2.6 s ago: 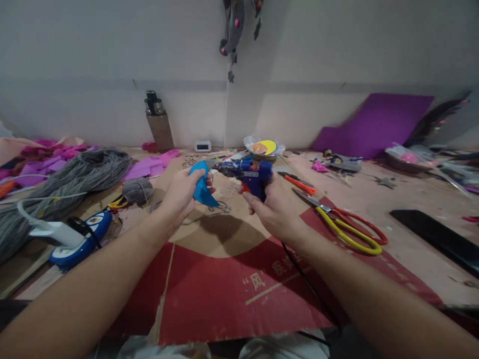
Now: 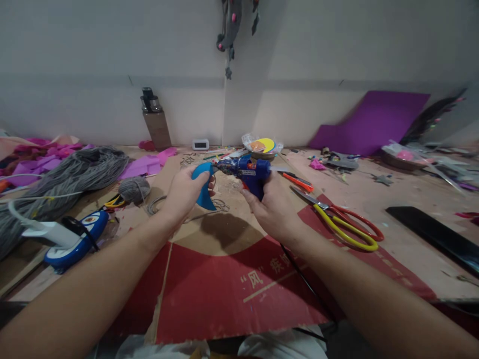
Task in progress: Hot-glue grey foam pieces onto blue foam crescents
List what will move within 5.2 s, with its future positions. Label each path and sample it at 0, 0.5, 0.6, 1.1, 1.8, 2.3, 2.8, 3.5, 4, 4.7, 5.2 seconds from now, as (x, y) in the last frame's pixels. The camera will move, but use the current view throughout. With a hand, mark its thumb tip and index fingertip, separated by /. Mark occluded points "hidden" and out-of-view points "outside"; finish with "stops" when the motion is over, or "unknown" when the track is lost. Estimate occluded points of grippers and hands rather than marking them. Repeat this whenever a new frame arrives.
blue foam crescent: (203, 185) (201, 186) (201, 184) (200, 179) (91, 130) (140, 145) (197, 180) (199, 183) (207, 186) stops
blue hot glue gun: (251, 173) (271, 164) (266, 168) hidden hidden hidden (264, 186) (264, 186) hidden hidden hidden
grey yarn strand: (220, 206) (220, 206) (220, 206) (220, 206) (187, 169) (197, 212) (220, 205) (227, 204) (228, 203) stops
left hand: (214, 172)/(212, 175) (214, 172)/(211, 175) (213, 171)/(210, 173) (208, 163)/(208, 165) (90, 113)/(75, 109) (144, 127)/(135, 125) (210, 164)/(208, 167) (211, 168)/(208, 171) (221, 179)/(221, 181) (222, 183)/(222, 184) (227, 183)/(225, 184)
right hand: (245, 188)/(247, 172) (259, 175)/(264, 169) (257, 177)/(263, 174) (237, 171)/(239, 162) (236, 194)/(228, 189) (230, 192)/(223, 180) (220, 166)/(218, 168) (223, 175)/(218, 180) (229, 171)/(225, 178) (228, 170)/(230, 179) (231, 165)/(235, 176)

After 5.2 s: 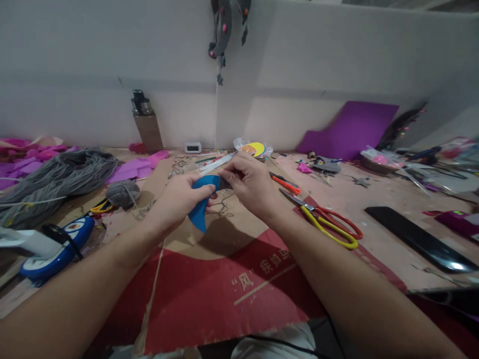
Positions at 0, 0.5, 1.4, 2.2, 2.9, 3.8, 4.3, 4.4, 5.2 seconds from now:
blue foam crescent: (199, 193) (200, 191) (197, 189) (198, 187) (200, 186) (209, 166) (201, 167) (198, 164) (177, 156)
grey yarn strand: (222, 204) (229, 202) (227, 208) (229, 210) (228, 212) (227, 204) (223, 205) (223, 204) (210, 207)
left hand: (219, 187)/(217, 188) (219, 184)/(216, 183) (219, 188)/(210, 193) (215, 196)/(210, 197) (212, 194)/(212, 192) (197, 164)/(203, 174) (212, 180)/(212, 183) (211, 178)/(210, 179) (193, 165)/(191, 167)
right hand: (223, 170)/(227, 180) (221, 167)/(228, 177) (216, 178)/(223, 186) (219, 176)/(227, 189) (216, 182)/(225, 188) (218, 179)/(227, 181) (214, 183)/(221, 184) (216, 176)/(221, 178) (247, 190)/(259, 196)

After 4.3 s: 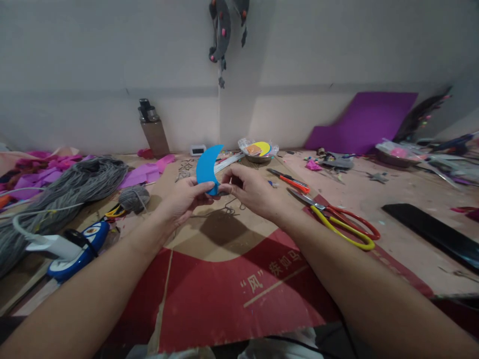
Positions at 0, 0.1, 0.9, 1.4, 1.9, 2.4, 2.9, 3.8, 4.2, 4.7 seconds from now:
blue foam crescent: (206, 171) (203, 168) (182, 160) (170, 159) (178, 167) (178, 168) (178, 166) (182, 165) (180, 165) (185, 167)
blue hot glue gun: hidden hidden (254, 187) (258, 182) (242, 168) (229, 184) (227, 185) (231, 183) stops
grey yarn strand: (229, 206) (229, 206) (217, 209) stops
left hand: (217, 183)/(217, 186) (216, 180)/(216, 181) (198, 169)/(196, 170) (192, 167)/(184, 167) (195, 173)/(189, 176) (196, 173)/(190, 176) (197, 173)/(192, 177) (200, 175)/(196, 177) (199, 174)/(195, 177) (203, 177)/(197, 178)
right hand: (220, 185)/(226, 186) (221, 179)/(225, 181) (254, 191)/(265, 196) (260, 189)/(265, 188) (242, 183)/(242, 179) (231, 198)/(229, 190) (230, 199)/(228, 188) (231, 197)/(228, 186) stops

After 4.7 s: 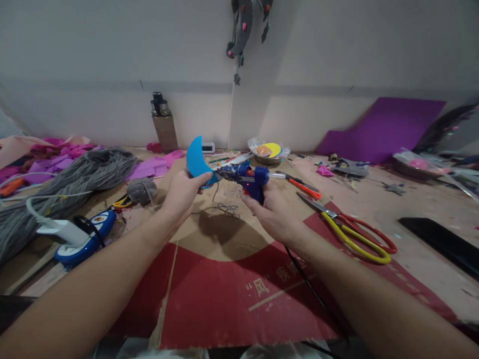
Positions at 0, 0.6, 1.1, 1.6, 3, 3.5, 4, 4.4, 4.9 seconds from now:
blue foam crescent: (195, 162) (194, 161) (192, 160) (188, 156) (197, 162) (211, 167) (212, 165) (214, 164) (213, 169)
blue hot glue gun: (251, 178) (250, 179) (268, 169) (278, 191) stops
grey yarn strand: (224, 207) (223, 207) (222, 207) (225, 209) (222, 198) (239, 198) (247, 200) (248, 206) (248, 207)
left hand: (213, 173)/(207, 173) (212, 171)/(206, 174) (211, 170)/(205, 173) (209, 166)/(202, 169) (212, 174)/(207, 176) (225, 181)/(220, 181) (228, 180)/(222, 179) (229, 180)/(224, 179) (235, 189)/(230, 171)
right hand: (243, 194)/(240, 183) (242, 194)/(239, 182) (256, 181)/(259, 182) unknown

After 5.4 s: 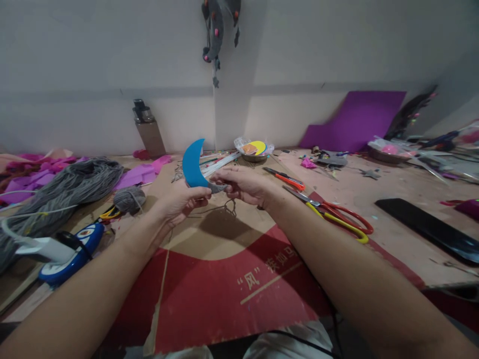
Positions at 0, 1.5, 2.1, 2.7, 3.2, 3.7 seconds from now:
blue foam crescent: (192, 169) (195, 167) (196, 167) (196, 168) (211, 179) (200, 189)
left hand: (214, 191)/(211, 183) (215, 194)/(213, 181) (214, 193)/(213, 177) (206, 184)/(203, 178) (202, 171)/(194, 174) (209, 180)/(205, 179)
right hand: (213, 174)/(215, 179) (209, 182)/(216, 187) (210, 180)/(217, 182) (209, 182)/(203, 172) (218, 164)/(227, 170) (209, 176)/(216, 180)

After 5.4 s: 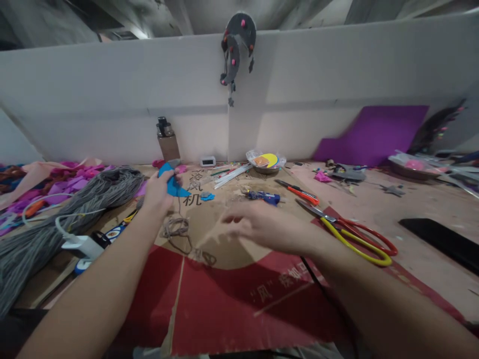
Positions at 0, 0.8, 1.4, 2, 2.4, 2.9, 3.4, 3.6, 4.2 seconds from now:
blue foam crescent: (171, 181) (201, 193) (204, 196) (205, 195) (205, 195) (208, 197) stops
blue hot glue gun: (263, 197) (255, 193) (248, 190) (246, 193) (246, 193) (249, 191) (249, 190) (248, 191) (252, 189)
grey yarn strand: (201, 254) (200, 236) stops
left hand: (177, 171)/(172, 169) (214, 187)/(210, 185) (216, 190)/(211, 188) (217, 190)/(211, 188) (217, 190)/(212, 188) (220, 193)/(214, 190) (221, 193)/(215, 188) (219, 192)/(214, 188) (221, 195)/(215, 190)

